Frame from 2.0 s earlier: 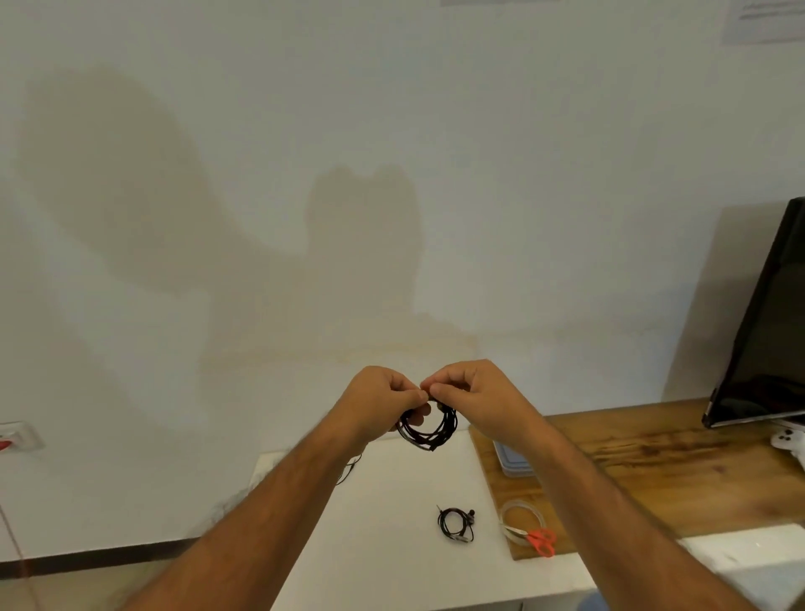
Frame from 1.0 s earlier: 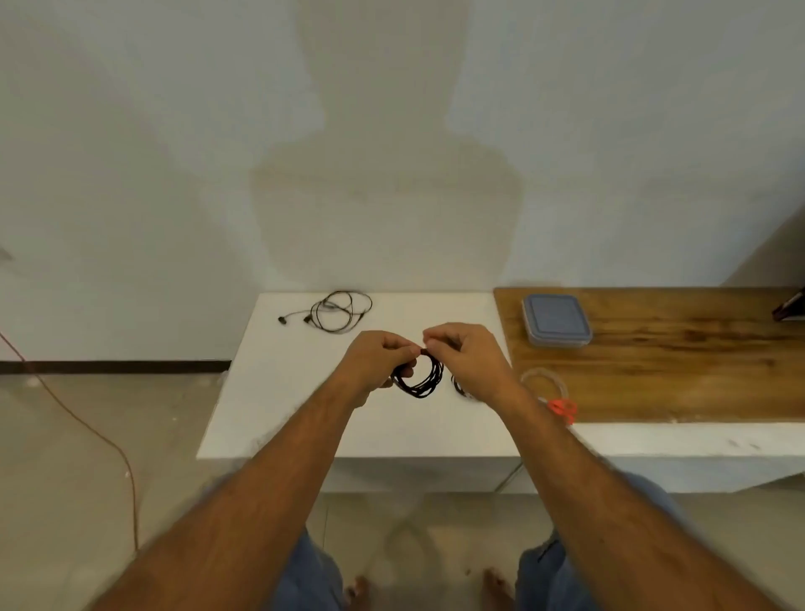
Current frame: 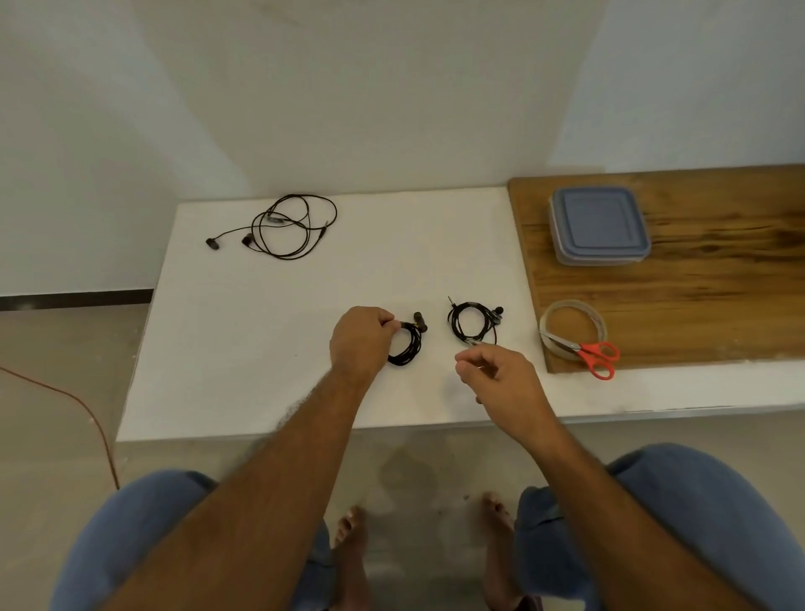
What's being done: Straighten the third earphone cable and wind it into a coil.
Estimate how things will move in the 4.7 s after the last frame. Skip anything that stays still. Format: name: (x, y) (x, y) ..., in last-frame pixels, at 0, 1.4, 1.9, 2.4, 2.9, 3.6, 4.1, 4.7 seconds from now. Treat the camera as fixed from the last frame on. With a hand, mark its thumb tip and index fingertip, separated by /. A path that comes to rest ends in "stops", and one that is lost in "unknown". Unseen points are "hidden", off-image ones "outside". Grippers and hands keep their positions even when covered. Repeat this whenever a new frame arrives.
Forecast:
black earphones: (404, 343) (391, 353) stops
black earphones: (287, 228) (294, 263) (248, 230) hidden hidden hidden hidden hidden
left hand: (394, 318)/(396, 322) (284, 276)/(285, 277) outside/(168, 13) unknown
right hand: (461, 362)/(455, 359) (345, 290)/(337, 278) (181, 80)/outside unknown

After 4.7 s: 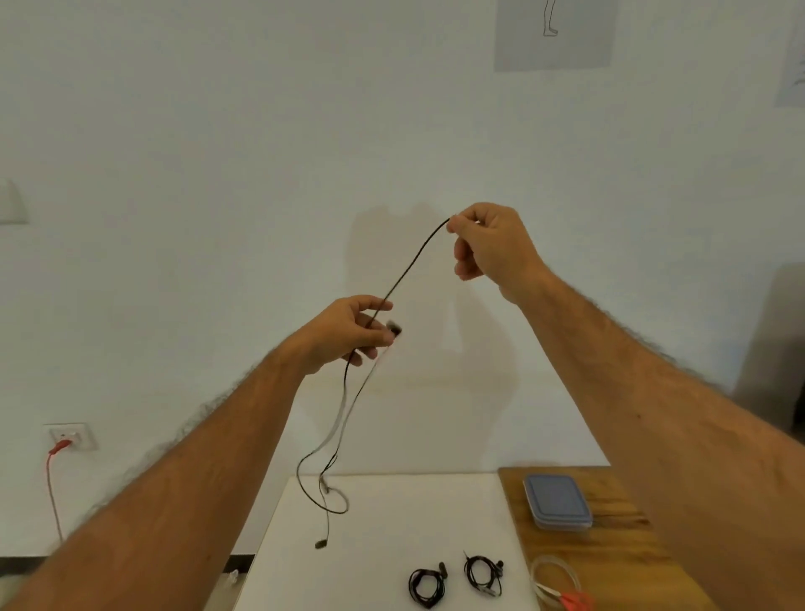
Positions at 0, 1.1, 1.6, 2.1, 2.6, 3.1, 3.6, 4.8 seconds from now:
black earphones: (361, 346) (440, 349) (510, 197) (492, 253) (528, 219) (527, 229) (515, 233) (511, 242)
left hand: (392, 337)/(393, 309) (389, 161)/(398, 152) (378, 91)/(413, 149) (473, 165)/(485, 196) (467, 161)/(486, 190) (457, 169)/(482, 204) (451, 173)/(470, 201) (472, 169)/(485, 197)
right hand: (457, 221)/(452, 234) (412, 197)/(406, 224) (443, 90)/(428, 118) (466, 163)/(455, 188) (509, 147)/(507, 161) (470, 180)/(465, 187) (479, 156)/(471, 169) (481, 172)/(478, 185)

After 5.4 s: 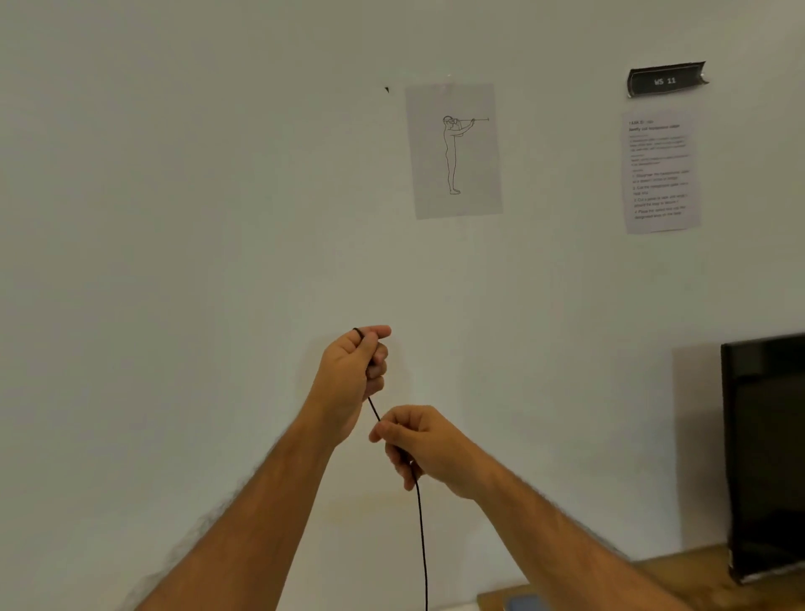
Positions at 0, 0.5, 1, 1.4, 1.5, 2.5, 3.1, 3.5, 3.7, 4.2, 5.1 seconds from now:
black earphones: (376, 409) (385, 438) (380, 533) (401, 586) (408, 591) outside outside outside outside outside outside
left hand: (370, 335)/(391, 333) (358, 408)/(379, 411) (377, 500)/(408, 531) (401, 559)/(406, 599) (410, 563)/(409, 600) (394, 609)/outside (412, 595)/outside (397, 576)/(425, 584) (405, 580)/(428, 585) (424, 608)/outside (398, 609)/outside
right hand: (376, 424)/(371, 442) (401, 435)/(406, 447) (387, 486)/(386, 491) (406, 535)/(404, 536) (410, 544)/(407, 551) outside outside outside outside outside outside

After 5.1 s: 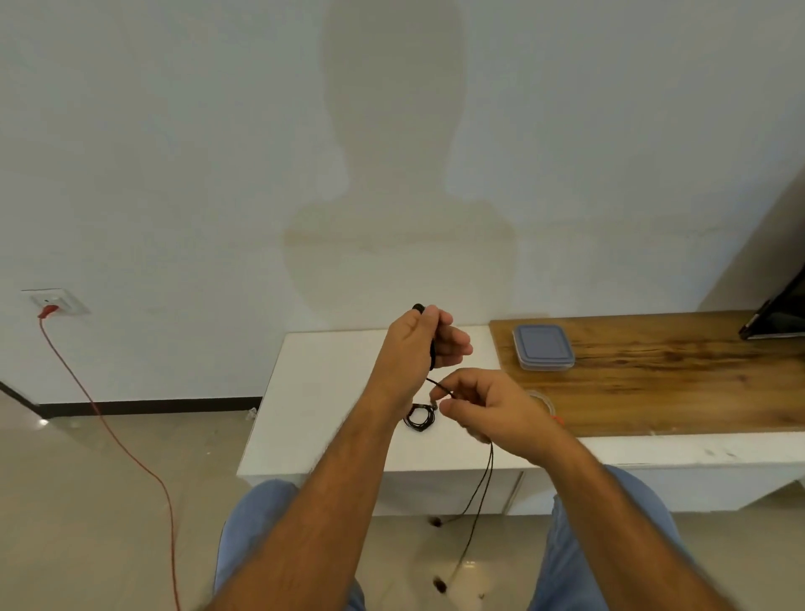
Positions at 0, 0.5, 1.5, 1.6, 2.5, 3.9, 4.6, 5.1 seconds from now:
black earphones: (431, 352) (445, 392) (470, 362) (463, 359) (450, 392) (407, 392) (386, 419) (369, 414)
left hand: (431, 307)/(455, 325) (448, 338)/(475, 390) (461, 297)/(491, 328) (453, 292)/(484, 321) (457, 347)/(460, 398) (378, 351)/(406, 366) (369, 368)/(377, 391) (356, 363)/(367, 383)
right hand: (441, 402)/(431, 396) (460, 361)/(454, 351) (475, 397)/(470, 420) (471, 406)/(457, 416) (462, 347)/(455, 347) (419, 420)/(414, 408) (405, 435)/(402, 419) (385, 425)/(380, 410)

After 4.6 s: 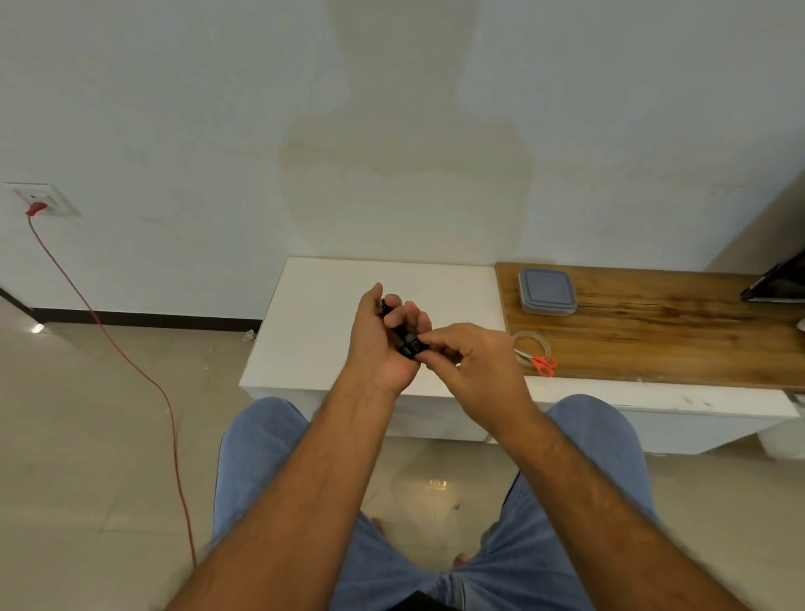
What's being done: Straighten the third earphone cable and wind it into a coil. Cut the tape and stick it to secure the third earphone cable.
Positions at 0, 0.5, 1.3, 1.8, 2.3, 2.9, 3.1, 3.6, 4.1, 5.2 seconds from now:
black earphones: (402, 334) (388, 326) (381, 331) (368, 353) (382, 339) (369, 347) (363, 352) stops
left hand: (387, 284)/(396, 305) (375, 277)/(388, 296) (376, 288)/(403, 303) (353, 316)/(386, 325) (358, 308)/(397, 323) (362, 336)/(362, 347) (356, 348)/(356, 353) (352, 346)/(347, 345) (360, 351)/(358, 349) (425, 346)/(424, 344)
right hand: (421, 350)/(418, 335) (402, 339)/(397, 324) (397, 347)/(394, 348) (379, 364)/(378, 365) (396, 348)/(396, 346) (401, 371)/(392, 361) (389, 365)/(380, 361) (382, 361)/(376, 359) (389, 361)/(385, 365) (506, 343)/(495, 346)

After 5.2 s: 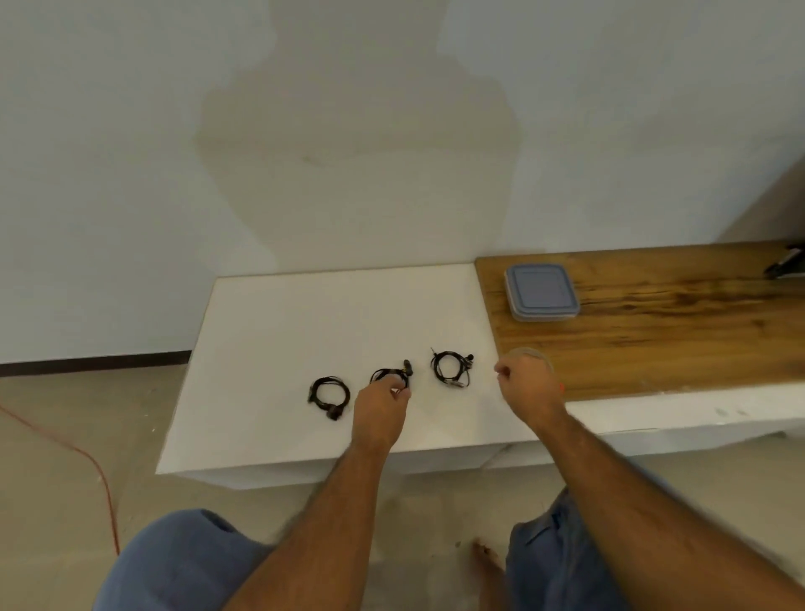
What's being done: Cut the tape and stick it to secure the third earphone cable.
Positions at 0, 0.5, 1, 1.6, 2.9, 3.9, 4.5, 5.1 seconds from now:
orange-handled scissors: hidden (542, 387) (533, 386) (531, 394) (541, 376) (531, 409) (519, 415) (524, 408)
roll of clear tape: (530, 359) (530, 359) (540, 366) (549, 364) (565, 374) stops
left hand: (404, 388)/(402, 383) (492, 390)/(488, 373) (506, 389)/(505, 369) (507, 385)/(513, 376) (498, 371)/(508, 377) (494, 382)/(501, 383) stops
right hand: (508, 374)/(494, 380) (553, 387)/(553, 384) (545, 387)/(545, 384) (534, 400)/(533, 395) (544, 385)/(546, 373) (525, 397)/(521, 412) (512, 403)/(506, 420) (513, 411)/(520, 411)

